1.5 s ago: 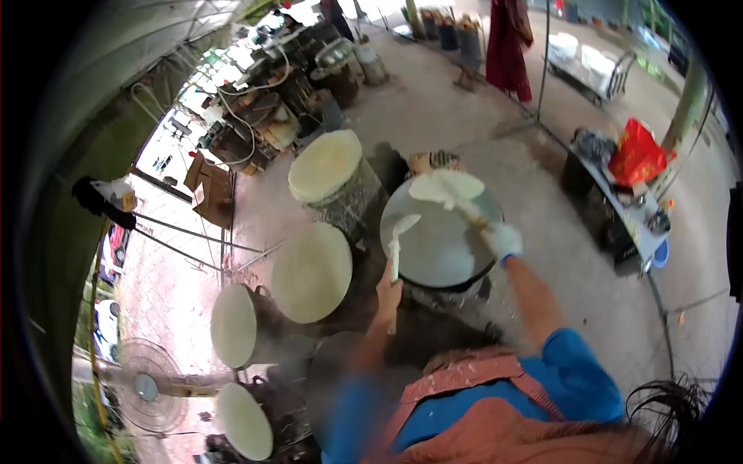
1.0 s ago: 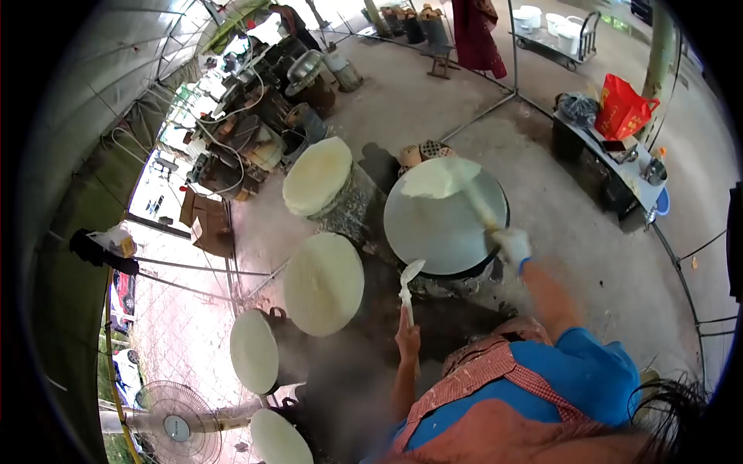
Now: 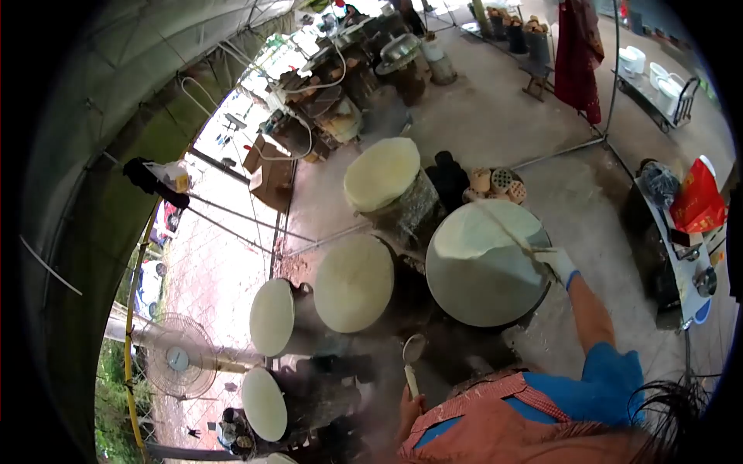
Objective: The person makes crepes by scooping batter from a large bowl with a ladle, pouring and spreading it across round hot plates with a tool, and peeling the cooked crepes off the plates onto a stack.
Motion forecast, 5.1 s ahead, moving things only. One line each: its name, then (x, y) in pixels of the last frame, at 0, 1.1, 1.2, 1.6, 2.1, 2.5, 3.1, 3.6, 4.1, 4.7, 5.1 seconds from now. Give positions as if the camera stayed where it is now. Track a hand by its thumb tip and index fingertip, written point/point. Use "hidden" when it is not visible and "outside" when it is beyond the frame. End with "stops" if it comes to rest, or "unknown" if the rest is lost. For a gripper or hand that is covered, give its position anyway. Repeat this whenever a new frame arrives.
metal ladle with pale handle: (410, 369) (403, 405) (401, 408) (400, 415) (384, 402) (371, 408) (369, 414) (401, 392) (398, 394) (380, 390) (418, 323)
long flat spatula with wooden handle: (511, 235) (501, 268) (468, 238) (487, 253) (557, 313) (512, 343) (484, 343) (542, 298) (514, 287) (507, 280) (549, 305)
left hand: (423, 395)/(412, 380) (423, 420)/(413, 411) (421, 420)/(412, 412) (419, 428)/(410, 422) (391, 421)/(389, 415) (377, 433)/(373, 415) (373, 438)/(375, 446) (398, 415)/(395, 427) (395, 412)/(389, 421) (381, 401)/(375, 410) (428, 335)/(420, 340)
right hand: (533, 266)/(530, 263) (535, 259)/(534, 259) (517, 250)/(520, 250) (524, 253)/(523, 252) (577, 361)/(575, 354) (517, 383)/(523, 372) (507, 362)/(512, 352) (547, 330)/(550, 320) (534, 321)/(534, 317) (534, 309)/(540, 302) (554, 341)/(557, 329)

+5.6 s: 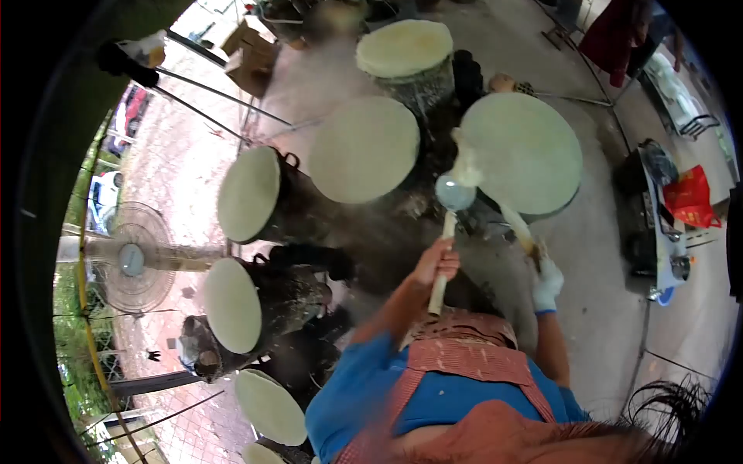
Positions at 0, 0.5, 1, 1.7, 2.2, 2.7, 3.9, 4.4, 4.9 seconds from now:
metal ladle with pale handle: (448, 226) (344, 252) (316, 343) (344, 402) (390, 427) (391, 459) outside outside (488, 443)
long flat spatula with wooden handle: (505, 209) (397, 174) (264, 259) (283, 393) (312, 435) outside outside outside outside
large round pale crepe: (271, 406) (271, 406) (271, 406) (271, 406) (266, 414) (210, 425) outside stops
left hand: (450, 239)/(447, 245) (356, 275)/(354, 263) (321, 344)/(329, 355) (351, 397)/(359, 398) (399, 422)/(408, 420) (396, 453)/(404, 452) outside (474, 463)/(476, 459) (482, 444)/(482, 442)
right hand: (531, 261)/(541, 245) (442, 219)/(442, 211) (299, 247)/(302, 238) (281, 359)/(272, 354) (273, 400)/(271, 401) (187, 431)/(184, 431) (260, 457)/(256, 448) outside outside

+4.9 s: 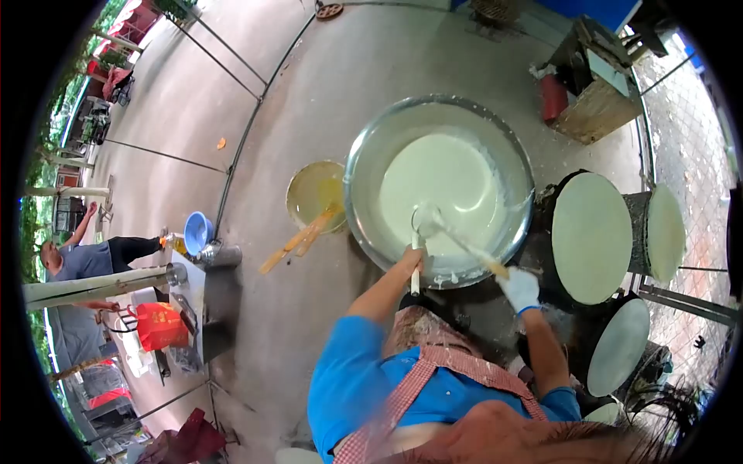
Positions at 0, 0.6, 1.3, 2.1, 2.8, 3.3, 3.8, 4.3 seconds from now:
metal ladle with pale handle: (417, 244) (468, 336) (509, 307) (633, 365) (641, 342) (600, 330) (601, 335) (571, 334)
long flat spatula with wooden handle: (470, 248) (590, 259) (540, 318) (611, 409) (631, 368) (619, 399) (628, 359) (624, 384)
left hand: (424, 247)/(425, 248) (433, 374)/(412, 364) (478, 327)/(464, 356) (624, 370)/(628, 361) (623, 349)/(636, 338) (578, 339)/(595, 327) (578, 352)/(594, 335) (551, 361)/(561, 337)
right hand: (495, 282)/(507, 280) (592, 315)/(609, 302) (534, 375)/(536, 362) (583, 428)/(581, 429) (610, 388)/(609, 386) (601, 400)/(602, 397) (602, 391)/(604, 386) (617, 394)/(616, 391)

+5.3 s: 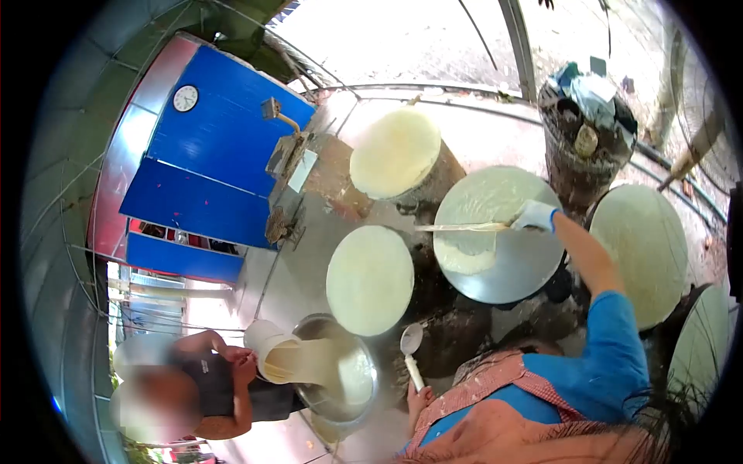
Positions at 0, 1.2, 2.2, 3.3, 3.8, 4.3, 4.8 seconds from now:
metal ladle with pale handle: (412, 365) (382, 382) (396, 385) (403, 372) (400, 365) (443, 294) (447, 338)
long flat spatula with wooden handle: (467, 227) (499, 324) (498, 299) (561, 254) (540, 246) (567, 270) (490, 304)
left hand: (430, 388)/(418, 373) (386, 407)/(382, 385) (395, 405)/(392, 415) (405, 395)/(400, 405) (400, 378)/(396, 387) (454, 301)/(448, 307) (445, 344)/(441, 358)
right hand: (522, 229)/(530, 231) (505, 360)/(513, 358) (514, 336)/(521, 332) (546, 296)/(547, 287) (556, 276)/(562, 273) (569, 313)/(574, 304) (529, 353)/(532, 347)

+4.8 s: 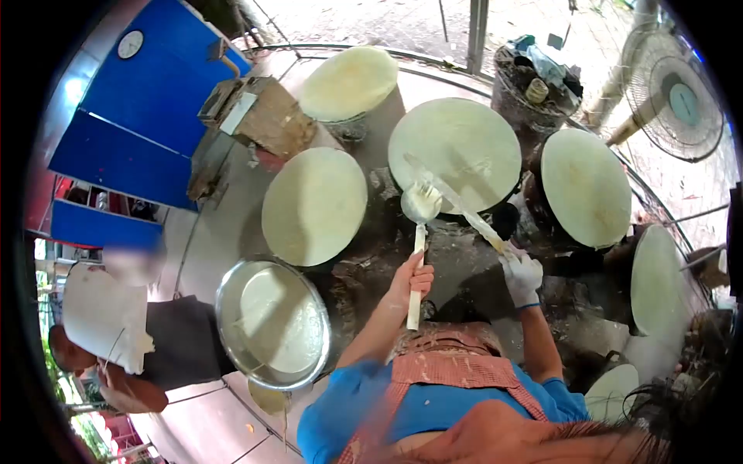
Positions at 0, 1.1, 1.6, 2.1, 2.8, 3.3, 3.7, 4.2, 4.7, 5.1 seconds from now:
metal ladle with pale handle: (419, 241) (315, 370) (313, 364) (309, 365) (432, 323) (495, 315) (479, 312) (458, 318) (389, 298) (334, 312)
long flat spatula with wooden handle: (460, 206) (275, 239) (266, 224) (313, 268) (611, 304) (585, 286) (554, 229) (659, 161) (611, 51) outside
large round pale crepe: (585, 187) (585, 187) (585, 187) (585, 187) (585, 187) (585, 187) (588, 188) (619, 159) (642, 138) (485, 80)
left hand: (417, 249)/(414, 266) (323, 379)/(328, 393) (320, 376)/(325, 387) (317, 378)/(318, 380) (423, 337)/(414, 354) (486, 322)/(474, 337) (467, 328)/(458, 345) (452, 331)/(446, 351) (384, 317)/(375, 337) (340, 325)/(339, 341)
right hand: (506, 258)/(509, 249) (314, 232)/(321, 228) (295, 217)/(302, 211) (352, 255)/(356, 251) (587, 347)/(588, 350) (584, 341)/(590, 340) (589, 268)/(594, 255) (663, 194)/(664, 191) (665, 96)/(665, 92) (422, 14)/(430, 11)

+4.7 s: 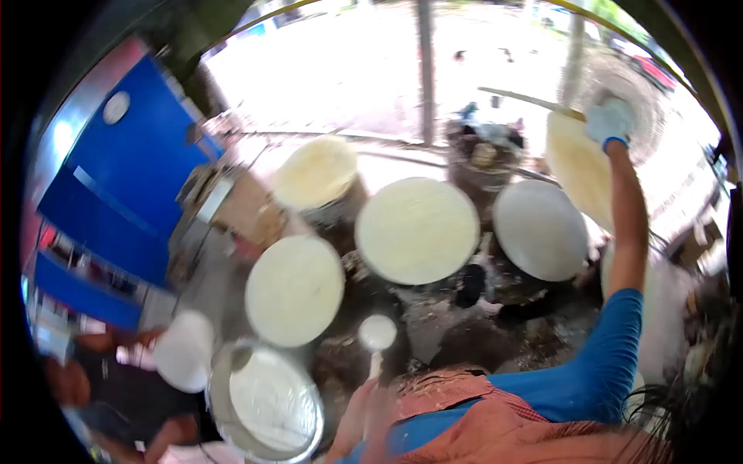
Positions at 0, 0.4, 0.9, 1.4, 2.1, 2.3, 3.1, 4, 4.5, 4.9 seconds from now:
metal ladle with pale handle: (375, 363) (327, 382) (307, 387) (304, 383) (304, 433) (293, 434) (151, 444) (535, 287) (544, 212) (551, 154)
long flat spatula with wooden handle: (537, 102) (433, 78) (319, 77) (360, 138) (279, 404) (290, 410) (181, 398) (584, 334) (594, 251) (588, 241)
large round pale crepe: (580, 168) (435, 157) (296, 148) (325, 178) (314, 172) stops
left hand: (373, 380)/(369, 399) (334, 393)/(335, 407) (318, 392)/(326, 395) (316, 398)/(321, 389) (306, 430)/(308, 430) (295, 430)/(299, 436) (171, 456)/outside (527, 292)/(522, 300) (544, 221)/(546, 206) (544, 188)/(545, 160)
right hand: (590, 123)/(591, 118) (376, 109)/(382, 104) (321, 108)/(324, 114) (358, 159)/(366, 157) (289, 383)/(288, 374) (305, 399)/(307, 387) (241, 410)/(236, 399) (586, 384)/(590, 380) (597, 295)/(598, 289) (583, 269)/(582, 267)

